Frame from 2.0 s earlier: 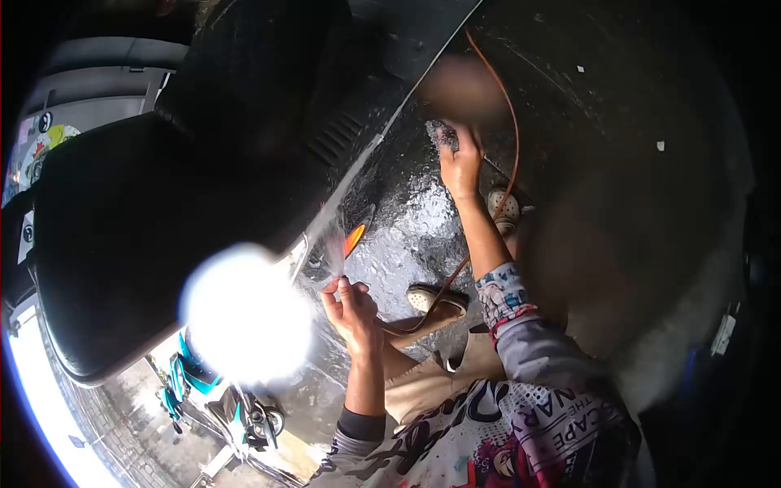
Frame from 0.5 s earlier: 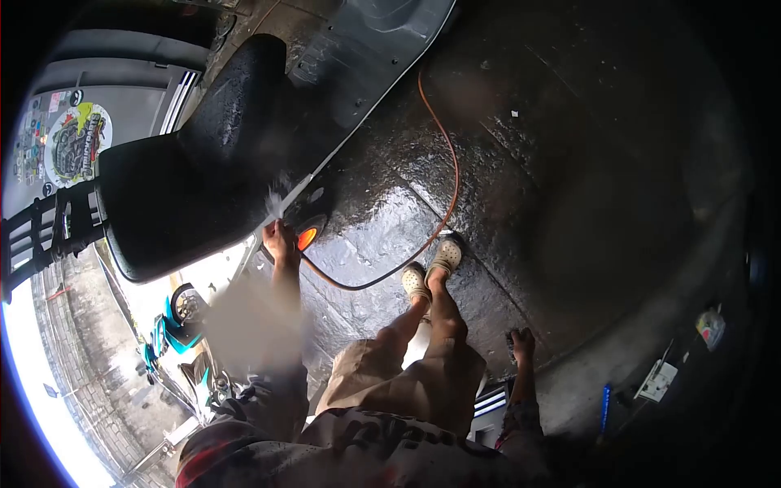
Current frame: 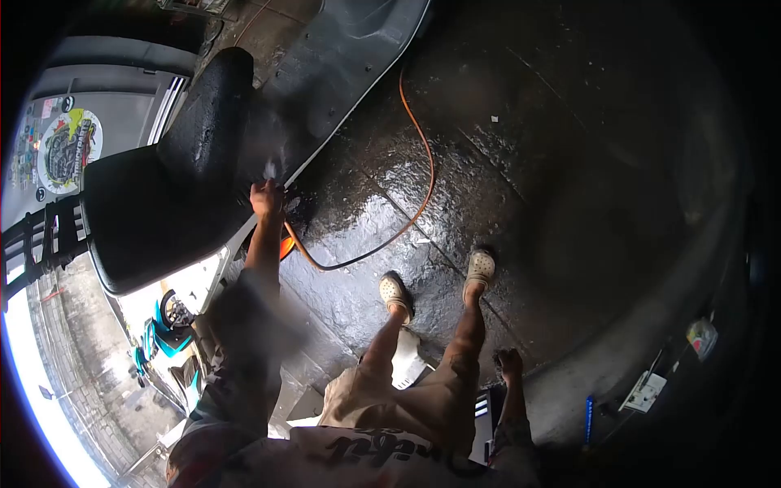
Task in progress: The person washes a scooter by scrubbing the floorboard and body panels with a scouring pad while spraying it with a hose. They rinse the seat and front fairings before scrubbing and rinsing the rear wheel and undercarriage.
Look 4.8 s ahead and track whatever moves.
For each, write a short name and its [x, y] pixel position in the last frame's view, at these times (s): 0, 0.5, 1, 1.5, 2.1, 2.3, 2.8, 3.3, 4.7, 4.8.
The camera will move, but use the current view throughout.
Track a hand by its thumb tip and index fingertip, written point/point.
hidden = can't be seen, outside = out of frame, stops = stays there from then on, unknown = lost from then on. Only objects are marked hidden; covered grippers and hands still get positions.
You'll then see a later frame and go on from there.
orange water hose with nozzle: [269, 185] [315, 204] [327, 163] [335, 155] [331, 145] [338, 148] stops
steel wool scouring pad: [499, 361] [541, 212] [319, 115] [287, 103] stops
left hand: [270, 177]/[268, 181] [316, 199]/[316, 202] [328, 160]/[328, 162] [339, 152]/[337, 153] [324, 141]/[336, 148] [328, 148]/[343, 153] stops
right hand: [499, 351]/[505, 355] [532, 203]/[537, 195] [320, 114]/[317, 106] [280, 108]/[278, 104] [288, 112]/[285, 108] [286, 110]/[283, 106] [283, 106]/[281, 102] [284, 111]/[279, 106] [282, 104]/[281, 100] [282, 101]/[283, 99]

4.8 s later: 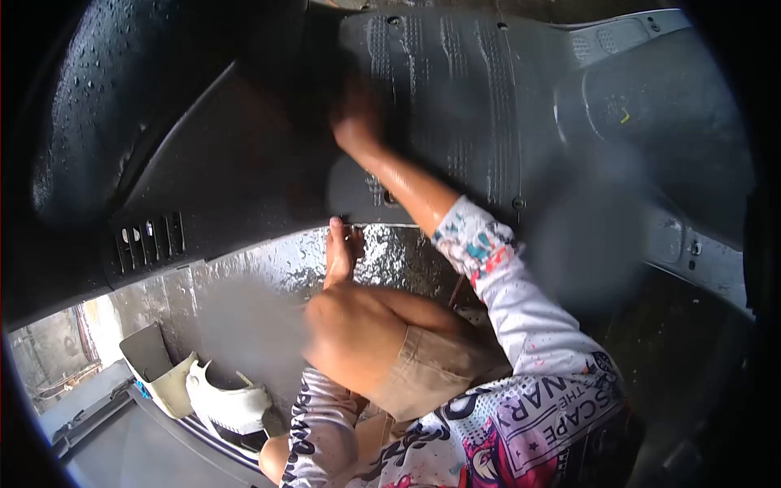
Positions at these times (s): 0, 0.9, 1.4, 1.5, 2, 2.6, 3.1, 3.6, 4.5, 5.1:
orange water hose with nozzle: [348, 233] [350, 234] [350, 233] [350, 234] [349, 235] [341, 237] [333, 258] [342, 252] [341, 272] [351, 237]
steel wool scouring pad: [343, 105] [321, 118] [319, 116] [336, 79] [333, 86] [331, 112] [390, 164] [336, 152] [416, 148] [355, 112]
left hand: [329, 218]/[353, 237] [326, 216]/[352, 233] [327, 219]/[349, 238] [332, 216]/[351, 239] [331, 217]/[345, 238] [330, 219]/[345, 234] [336, 263]/[341, 258] [345, 245]/[354, 251] [341, 276]/[343, 276] [361, 241]/[365, 241]
right hand: [340, 82]/[345, 77] [317, 102]/[321, 82] [318, 111]/[317, 87] [327, 77]/[330, 52] [318, 80]/[331, 56] [319, 114]/[328, 90] [380, 165]/[383, 148] [328, 127]/[326, 125] [416, 168]/[410, 128] [345, 131]/[355, 94]

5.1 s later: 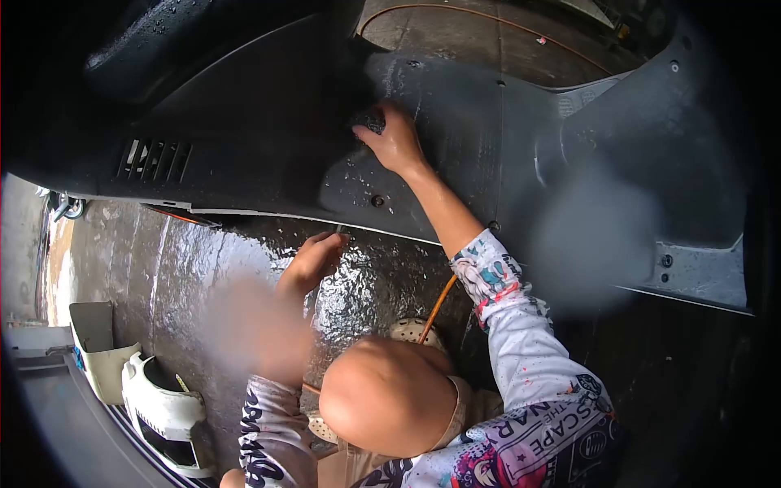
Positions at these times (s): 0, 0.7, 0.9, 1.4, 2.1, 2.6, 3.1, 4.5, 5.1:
steel wool scouring pad: [370, 121] [347, 111] [341, 117] [346, 96] [376, 78] [352, 119] [339, 129] [337, 136] [348, 144]
left hand: [344, 241]/[347, 244] [342, 199]/[350, 208] [341, 200]/[351, 209] stops
right hand: [358, 134]/[373, 107] [344, 96]/[351, 88] [340, 97]/[347, 90] [345, 80]/[357, 81] [362, 74]/[388, 70] [338, 118]/[345, 106] [340, 112]/[343, 101] [338, 106]/[345, 107] [341, 129]/[351, 117]

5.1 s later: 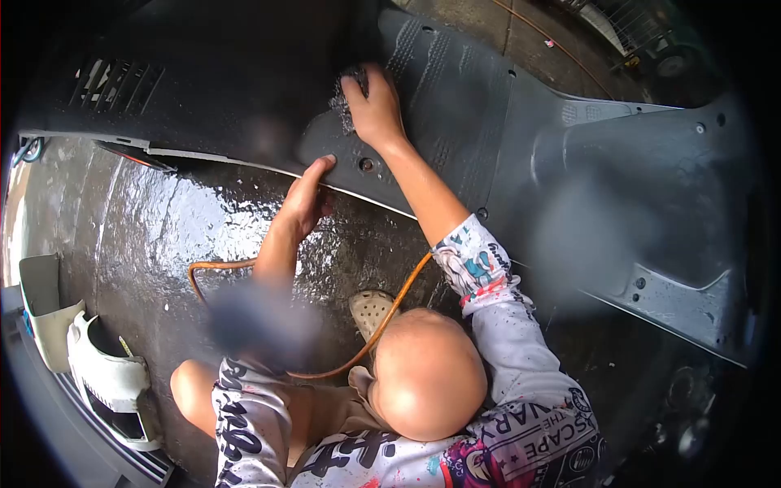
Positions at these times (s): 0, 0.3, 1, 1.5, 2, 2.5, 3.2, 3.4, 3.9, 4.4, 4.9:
orange water hose with nozzle: [323, 196] [325, 197] [328, 197] [325, 200] [310, 186] [319, 199] [329, 202] stops
steel wool scouring pad: [349, 95] [372, 55] [348, 71] [356, 67] [368, 85] [377, 86] [367, 68] [350, 79] [348, 67] [391, 82] [373, 59]
left hand: [331, 157]/[336, 175] [330, 161]/[336, 173] [329, 159]/[339, 167] [331, 159]/[339, 172] [333, 162]/[334, 149] [331, 161]/[339, 168] [331, 162]/[344, 170] [333, 160]/[343, 168] [331, 160]/[344, 167] [331, 162]/[338, 174] [330, 165]/[339, 175]
right hand: [346, 77]/[358, 67] [360, 45]/[371, 40] [358, 45]/[364, 38] [362, 42]/[370, 43] [371, 42]/[375, 29] [375, 53]/[380, 50] [358, 54]/[373, 47] [356, 59]/[368, 45] [343, 69]/[348, 60] [380, 75]/[401, 62] [362, 56]/[365, 53]

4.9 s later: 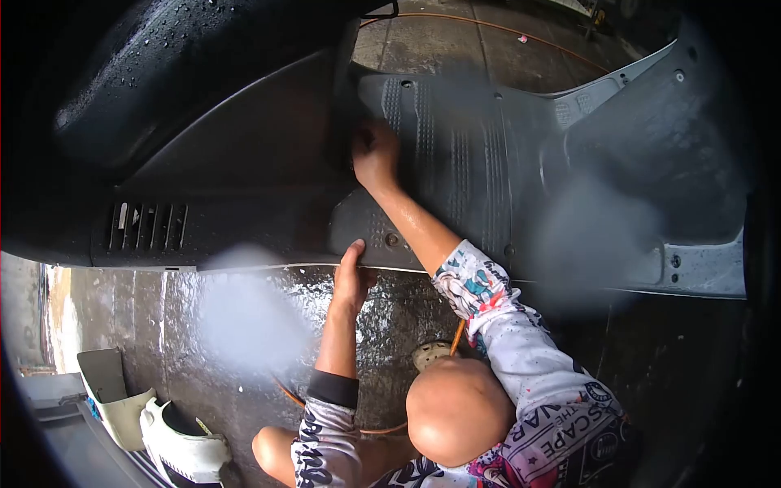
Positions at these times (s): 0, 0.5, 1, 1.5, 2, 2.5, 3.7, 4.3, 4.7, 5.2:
orange water hose with nozzle: [365, 274] [366, 275] [367, 275] [366, 276] [353, 275] [293, 263] [317, 243] [325, 210] [316, 228] [319, 230]
steel wool scouring pad: [364, 142] [358, 157] [358, 160] [347, 168] [322, 228] [334, 231] [362, 135] [355, 135] [347, 141] [362, 128]
left hand: [359, 245]/[371, 250] [360, 241]/[372, 246] [358, 241]/[371, 247] [358, 241]/[371, 248] [357, 248]/[368, 265] [292, 267]/[303, 262] [321, 248]/[329, 238] [326, 215]/[333, 205] [317, 234]/[324, 222] [323, 236]/[330, 222]
right hand: [353, 142]/[355, 138] [355, 134]/[355, 136] [353, 142]/[355, 143] [343, 152]/[341, 149] [316, 224]/[315, 220] [326, 219]/[329, 210] [364, 114]/[369, 117] [356, 108]/[364, 110] [347, 124]/[354, 126] [358, 119]/[368, 121]

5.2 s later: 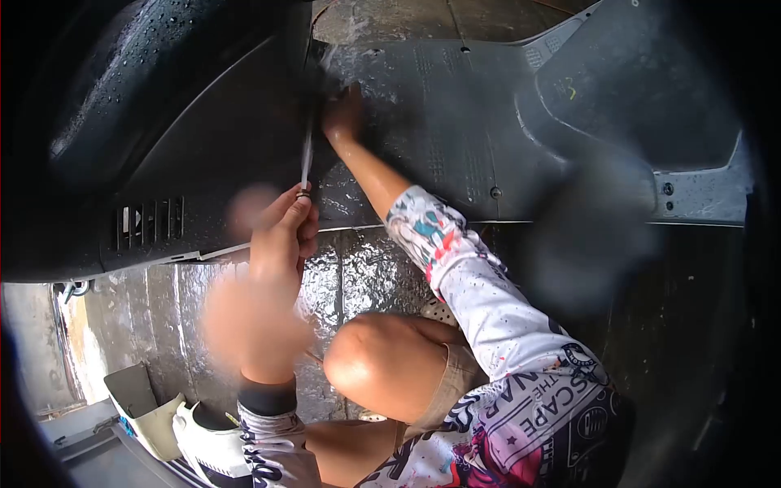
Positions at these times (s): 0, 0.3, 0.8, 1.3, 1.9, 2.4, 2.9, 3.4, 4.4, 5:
orange water hose with nozzle: [303, 195] [293, 212] [170, 340] [250, 411] [344, 393] [313, 252] [314, 248] [495, 405] [714, 337] [682, 156]
steel wool scouring pad: [334, 100] [324, 111] [275, 330] [602, 485] outside outside outside outside [636, 309] [538, 99]
left hand: [306, 199]/[313, 186] [296, 220]/[306, 210] [164, 342]/[176, 325] [247, 408]/[247, 406] [358, 407]/[350, 409] [312, 223]/[319, 254] [331, 247]/[322, 259] [507, 388]/[518, 411] [672, 304]/[649, 277] [536, 77]/[527, 106]
right hand: [329, 92]/[339, 92] [321, 105]/[331, 96] [264, 332]/[264, 306] [601, 473]/[604, 469] outside outside outside outside [693, 385]/[713, 320] [677, 142]/[669, 150]

